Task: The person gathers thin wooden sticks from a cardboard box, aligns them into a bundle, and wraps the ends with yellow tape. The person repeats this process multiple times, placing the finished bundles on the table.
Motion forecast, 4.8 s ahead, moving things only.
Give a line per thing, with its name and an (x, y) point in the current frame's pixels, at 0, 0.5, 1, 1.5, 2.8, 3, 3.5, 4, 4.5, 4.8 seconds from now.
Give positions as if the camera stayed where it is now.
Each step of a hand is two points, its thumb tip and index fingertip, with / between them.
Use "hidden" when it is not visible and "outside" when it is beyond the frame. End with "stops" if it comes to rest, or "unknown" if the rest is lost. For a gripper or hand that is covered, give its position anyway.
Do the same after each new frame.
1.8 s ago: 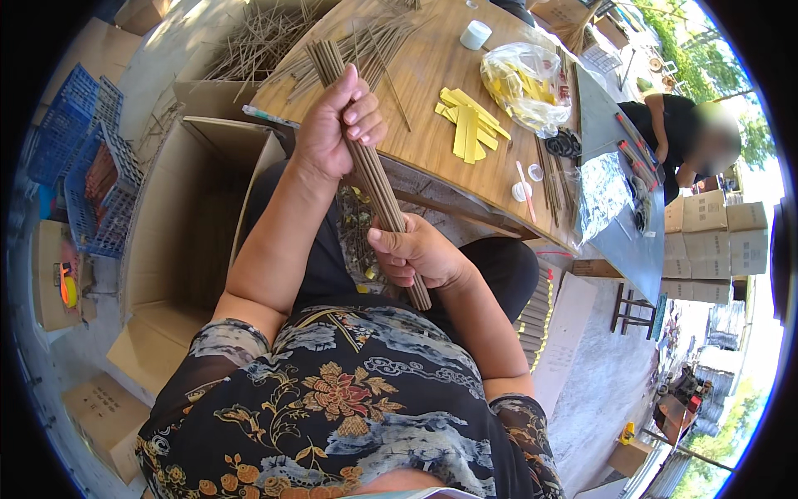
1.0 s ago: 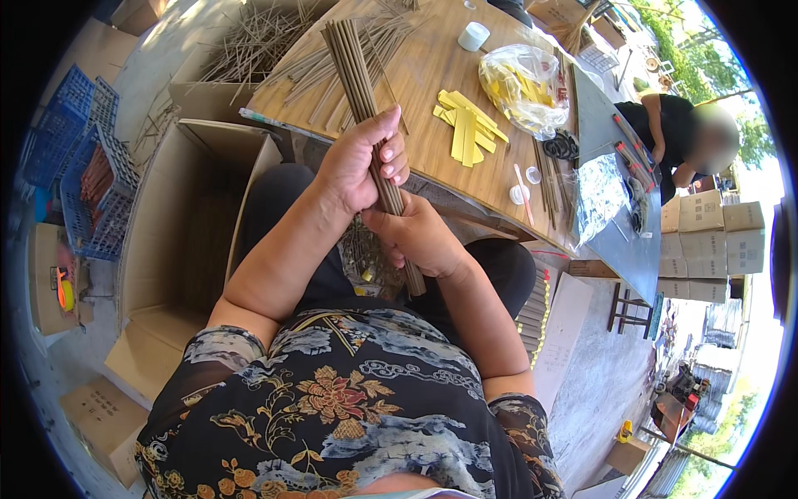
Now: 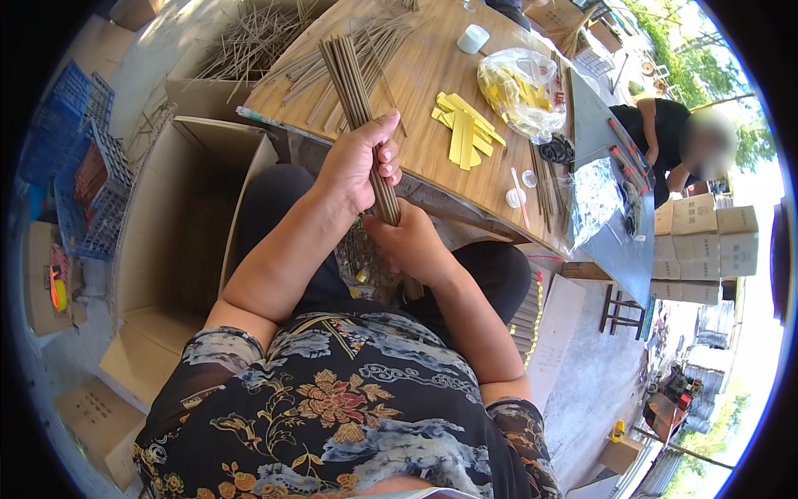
bundle of thin brown sticks: (375, 168) (386, 152) (373, 152) (374, 146) (355, 142) (358, 144) (358, 147) (330, 133) (335, 138) (340, 142)
left hand: (394, 111)/(380, 139) (397, 88)/(389, 114) (377, 85)/(370, 109) (383, 98)/(379, 121) (351, 84)/(352, 109) (359, 86)/(359, 111) (360, 89)/(360, 112) (312, 69)/(310, 96) (327, 75)/(319, 101) (332, 79)/(325, 105)
right hand: (368, 220)/(379, 227) (375, 206)/(386, 215) (367, 202)/(377, 215) (378, 186)/(395, 186) (353, 199)/(367, 206) (350, 192)/(363, 197) (350, 199)/(364, 206) (357, 145)/(353, 121) (198, 255)/(196, 268) (200, 242)/(190, 256)

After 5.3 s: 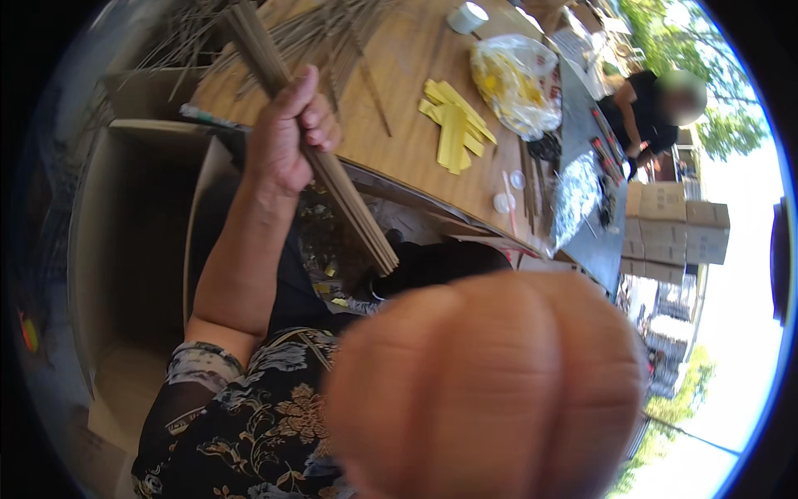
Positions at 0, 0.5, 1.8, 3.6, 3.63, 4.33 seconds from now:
bundle of thin brown sticks: (318, 152) (312, 147) (333, 153) (325, 213) (324, 212) (325, 205)
left hand: (305, 67)/(299, 104) (299, 65)/(301, 98) (346, 86)/(335, 117) (352, 165)/(347, 198) (351, 164)/(347, 197) (317, 122)/(323, 162)
right hand: outside (628, 490)/outside (322, 206)/(337, 212) (364, 277)/(388, 259) (363, 275)/(388, 258) (361, 265)/(377, 256)

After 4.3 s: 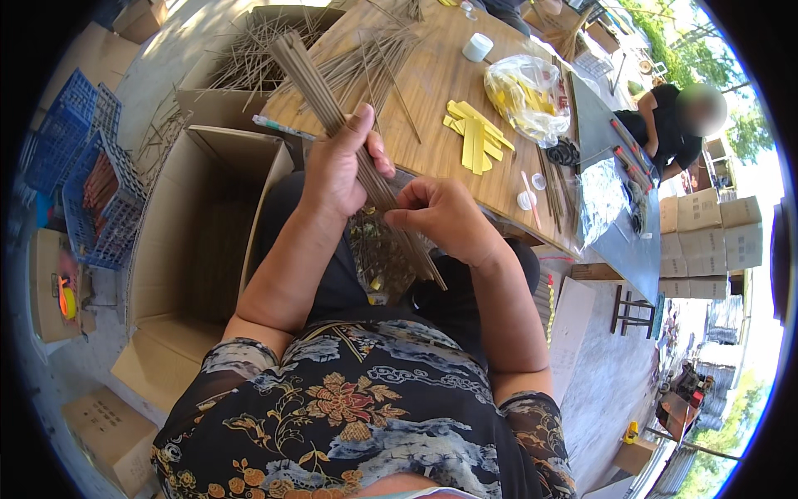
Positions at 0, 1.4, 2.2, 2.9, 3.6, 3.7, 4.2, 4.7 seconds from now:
bundle of thin brown sticks: (365, 166) (346, 131) (378, 166) (502, 101) (473, 90) (473, 93) (482, 124) (549, 183)
left hand: (361, 106)/(365, 135) (342, 81)/(342, 108) (365, 93)/(374, 141) (553, 113)/(526, 114) (518, 93)/(498, 103) (520, 88)/(500, 99) (528, 134)/(507, 143) (504, 204)/(510, 182)
right hand: (392, 220)/(406, 217) (350, 188)/(358, 200) (391, 223)/(414, 214) (451, 127)/(452, 119) (433, 144)/(437, 148) (432, 157)/(437, 166) (453, 193)/(447, 165) (597, 162)/(578, 173)

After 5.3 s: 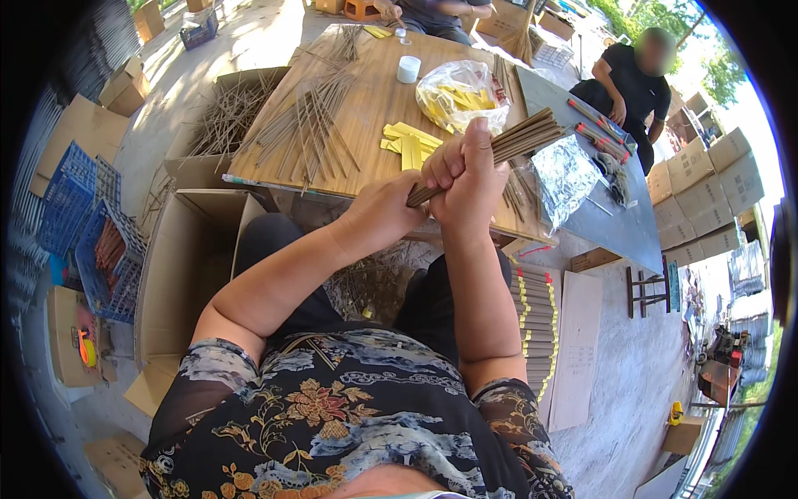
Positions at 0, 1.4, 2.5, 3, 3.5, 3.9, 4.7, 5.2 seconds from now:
bundle of thin brown sticks: (449, 175) (413, 118) (426, 146) (423, 136) (366, 119) (372, 119) (355, 115) (344, 114)
black spiral incense coil: (515, 143) (515, 143) (515, 143) (515, 143) (515, 144) (535, 129) (515, 97) (493, 66)
left hand: (427, 210)/(424, 194) (415, 151)/(414, 143) (388, 169)/(405, 188) (399, 155)/(407, 173) (356, 122)/(371, 143) (359, 122)/(374, 142) (344, 111)/(360, 131) (330, 110)/(352, 128)
right hand: (485, 122)/(468, 157) (397, 79)/(402, 100) (422, 102)/(427, 131) (443, 81)/(433, 99) (518, 154)/(520, 163) (543, 137)/(543, 143) (541, 116)/(541, 115) (421, 157)/(434, 163)

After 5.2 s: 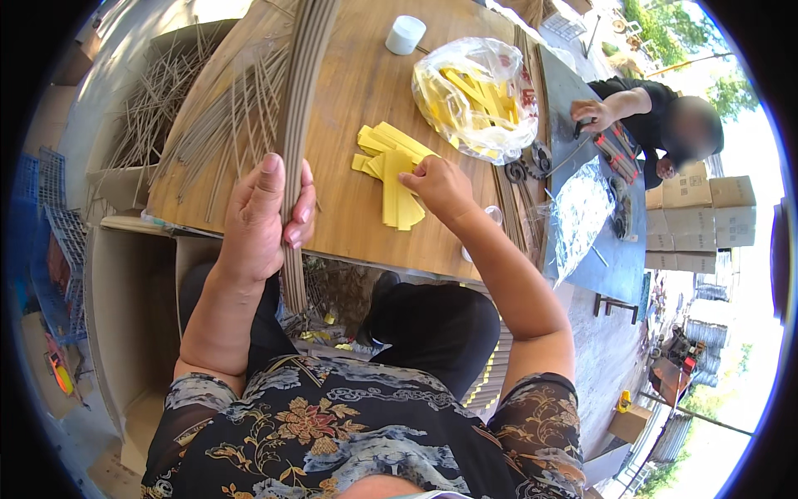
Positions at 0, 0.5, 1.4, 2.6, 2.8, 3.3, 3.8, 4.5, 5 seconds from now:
bundle of thin brown sticks: (292, 156) (257, 183) (326, 358) (324, 359) (323, 350) (359, 406) (380, 438) (384, 424) (370, 390)
yellow paper strip: (399, 187) (409, 182) (323, 361) (318, 363) (318, 352) (326, 388) (343, 426) (340, 413) (342, 387)
left hand: (265, 154)/(307, 179) (231, 177)/(283, 202) (317, 366)/(339, 340) (302, 374)/(331, 359) (307, 376)/(316, 334) (347, 426)/(368, 367) (357, 459)/(330, 334) (359, 430)/(371, 435) (356, 406)/(359, 386)
right hand: (408, 177)/(424, 183) (412, 162)/(421, 168) (334, 377)/(340, 368) (331, 377)/(350, 363) (329, 375)/(346, 362) (363, 427)/(350, 411) (383, 478)/(354, 434) (372, 443)/(363, 405) (364, 397)/(367, 376)

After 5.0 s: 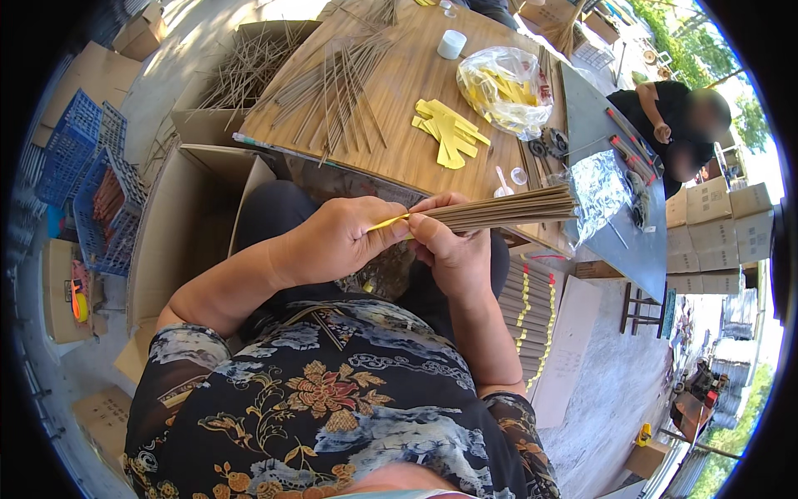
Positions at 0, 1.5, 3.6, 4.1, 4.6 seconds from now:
bundle of thin brown sticks: (418, 222) (417, 201) (442, 221) (453, 205) (433, 150)
yellow paper strip: (394, 221) (406, 210) (414, 245) (428, 230) (423, 172)
left hand: (404, 233)/(408, 225) (385, 218)/(409, 179) (410, 233)/(417, 247) (424, 228)/(425, 236) (425, 171)/(431, 179)
right hand: (413, 218)/(416, 214) (405, 218)/(419, 191) (492, 157)/(471, 180) (491, 141)/(481, 174) (528, 167)/(524, 163)

